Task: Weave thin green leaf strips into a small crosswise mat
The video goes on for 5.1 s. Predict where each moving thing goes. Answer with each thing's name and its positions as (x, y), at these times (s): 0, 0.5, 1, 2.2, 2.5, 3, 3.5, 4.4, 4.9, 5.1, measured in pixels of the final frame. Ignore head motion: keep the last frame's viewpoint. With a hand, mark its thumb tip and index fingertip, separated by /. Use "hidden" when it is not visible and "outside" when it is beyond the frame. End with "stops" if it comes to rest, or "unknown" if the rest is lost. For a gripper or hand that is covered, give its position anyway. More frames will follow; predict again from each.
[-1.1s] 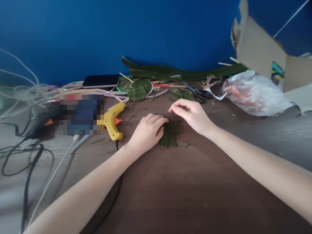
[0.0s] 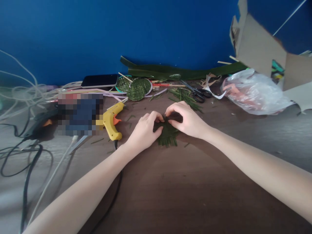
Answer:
left hand: (158, 128)/(161, 123) (159, 128)/(164, 112) (159, 128)/(165, 123) (160, 127)/(170, 122) (160, 128)/(167, 122) (159, 128)/(165, 123) (159, 128)/(167, 119) (159, 129)/(165, 122) stops
right hand: (171, 121)/(168, 119) (172, 120)/(170, 119) (170, 115)/(173, 116) (168, 117)/(165, 111) (171, 112)/(168, 109) (170, 124)/(170, 120) (171, 124)/(172, 120) (168, 119)/(171, 121) (167, 119)/(169, 121) (167, 119)/(168, 119)

